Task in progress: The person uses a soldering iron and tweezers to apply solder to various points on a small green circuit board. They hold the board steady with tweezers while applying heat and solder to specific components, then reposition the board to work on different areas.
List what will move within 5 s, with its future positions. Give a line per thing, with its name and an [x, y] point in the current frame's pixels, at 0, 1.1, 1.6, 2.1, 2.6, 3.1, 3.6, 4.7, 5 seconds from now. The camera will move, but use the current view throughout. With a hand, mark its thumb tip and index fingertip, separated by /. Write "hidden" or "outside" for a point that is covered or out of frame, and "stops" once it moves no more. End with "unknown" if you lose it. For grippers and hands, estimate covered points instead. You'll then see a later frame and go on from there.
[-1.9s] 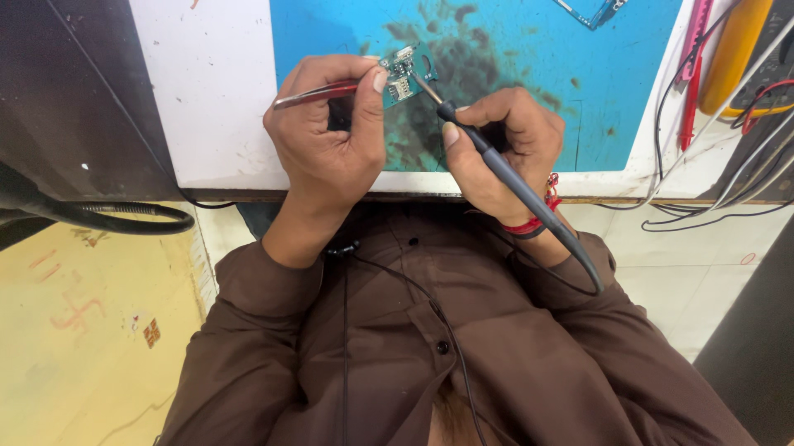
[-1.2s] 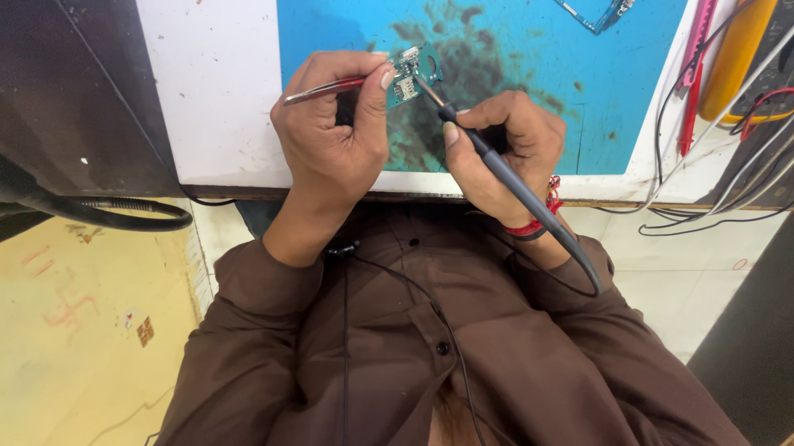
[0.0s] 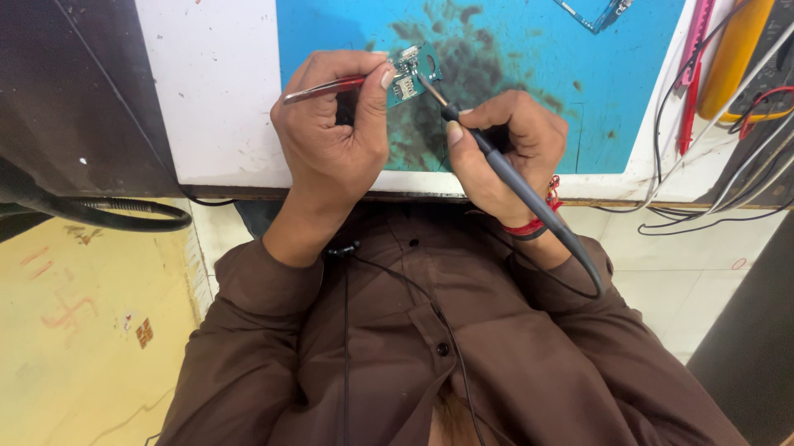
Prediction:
grey soldering iron: [499, 161] [489, 158] [491, 158] [489, 155] [487, 154] [488, 154] [483, 127] [492, 143] [501, 163]
left hand: [387, 64]/[378, 64] [387, 64]/[379, 64] [388, 66]/[382, 63] [389, 67]/[382, 64] [390, 66]/[383, 63] [390, 66]/[381, 65] [380, 65]/[372, 59] [382, 52]/[371, 38] [388, 54]/[383, 49]
right hand: [457, 124]/[472, 122] [447, 124]/[460, 118] [447, 124]/[463, 117] [448, 121]/[463, 114] [445, 123]/[459, 114] [448, 120]/[463, 113] [448, 111]/[461, 59] [465, 124]/[502, 64] [460, 131]/[470, 118]

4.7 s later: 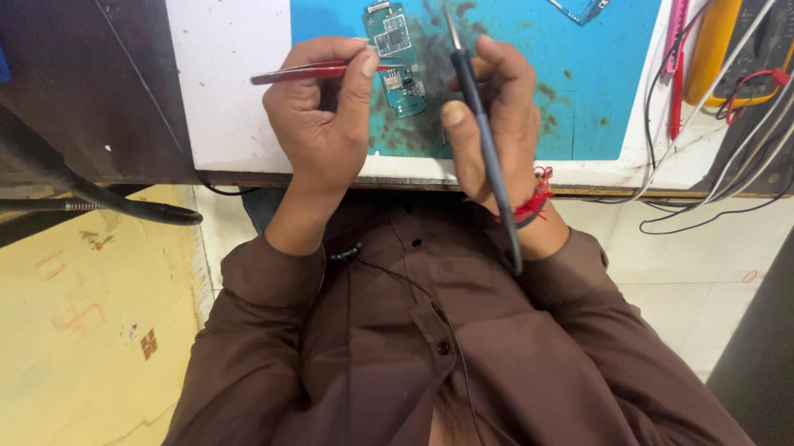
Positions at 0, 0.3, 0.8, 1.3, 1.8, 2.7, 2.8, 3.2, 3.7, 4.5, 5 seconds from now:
grey soldering iron: [481, 126] [494, 152] [481, 156] stops
red tweezers: [325, 72] [333, 67] [341, 68] stops
left hand: [374, 40]/[364, 27] [380, 42]/[376, 38] [394, 35]/[386, 43] [391, 46]/[382, 50] [392, 40]/[385, 47] [382, 57]/[378, 61] [382, 55]/[378, 59] [387, 47]/[383, 51] [390, 40]/[385, 45] [385, 52]/[382, 59] [387, 49]/[382, 54]
right hand: [454, 109]/[488, 50] [454, 121]/[463, 109] [437, 123]/[450, 115] stops

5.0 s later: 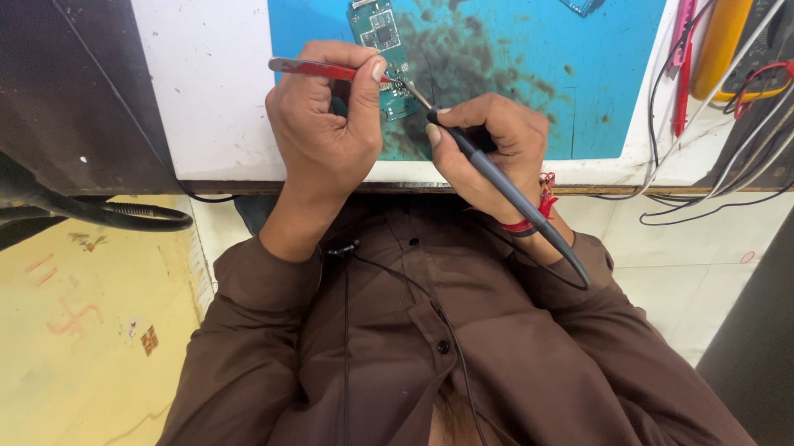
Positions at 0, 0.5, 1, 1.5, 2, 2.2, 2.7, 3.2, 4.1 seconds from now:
left hand: [381, 51]/[376, 56] [378, 57]/[373, 61] [379, 58]/[374, 67] [384, 46]/[381, 54] [379, 58]/[374, 62] [380, 57]/[373, 63] [384, 46]/[379, 51] [388, 37]/[383, 43] [378, 57]/[374, 61]

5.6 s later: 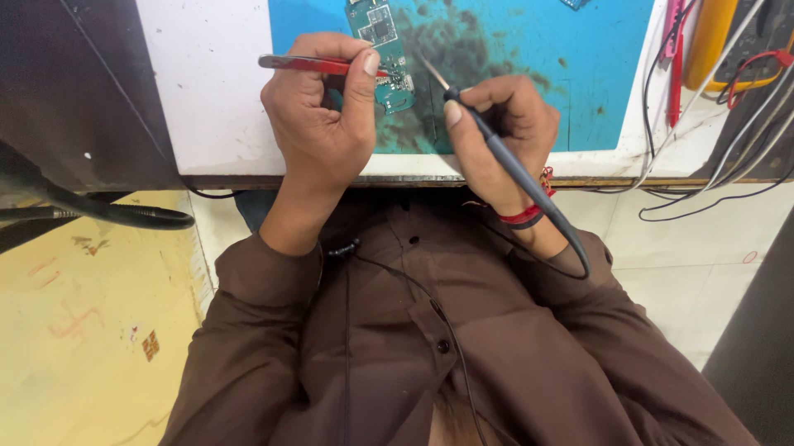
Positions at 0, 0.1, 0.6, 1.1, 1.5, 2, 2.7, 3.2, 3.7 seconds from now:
grey soldering iron: [496, 145] [503, 140] [472, 189] [433, 114] [427, 107] [453, 89] [439, 82] [527, 108] [479, 139]
red tweezers: [325, 66] [320, 70] [312, 74] [291, 127] [290, 140] [272, 133] [317, 151] [313, 68] [323, 72]
small green circuit board: [382, 51] [383, 53] [391, 61] [400, 50] [410, 45] [418, 52] [410, 45] [404, 50] [396, 50]
left hand: [373, 39]/[367, 41] [373, 38]/[368, 39] [356, 35]/[356, 37] [307, 117]/[316, 117] [310, 127]/[313, 125] [291, 117]/[300, 115] [362, 120]/[343, 99] [361, 57]/[357, 49] [365, 51]/[359, 49]
right hand: [456, 104]/[471, 100] [461, 97]/[477, 98] [470, 168]/[456, 155] [410, 89]/[411, 64] [404, 70]/[412, 51] [453, 76]/[431, 33] [424, 65]/[436, 17] [495, 74]/[480, 36] [435, 105]/[446, 96]

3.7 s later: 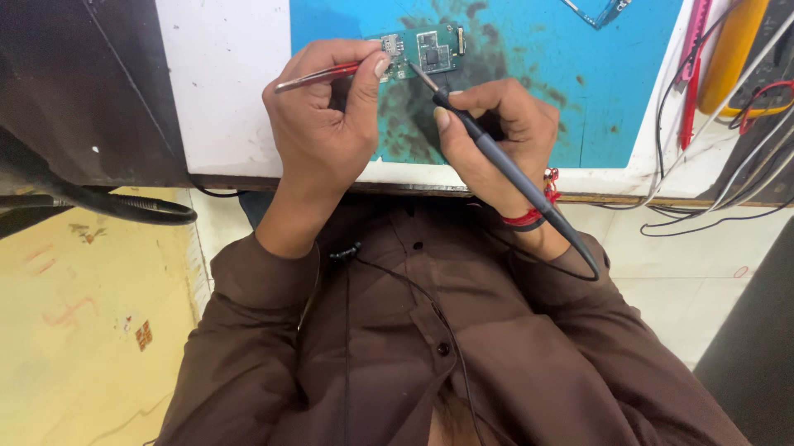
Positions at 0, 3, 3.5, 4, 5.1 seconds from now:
red tweezers: [335, 73] hidden hidden [221, 4] [335, 63]

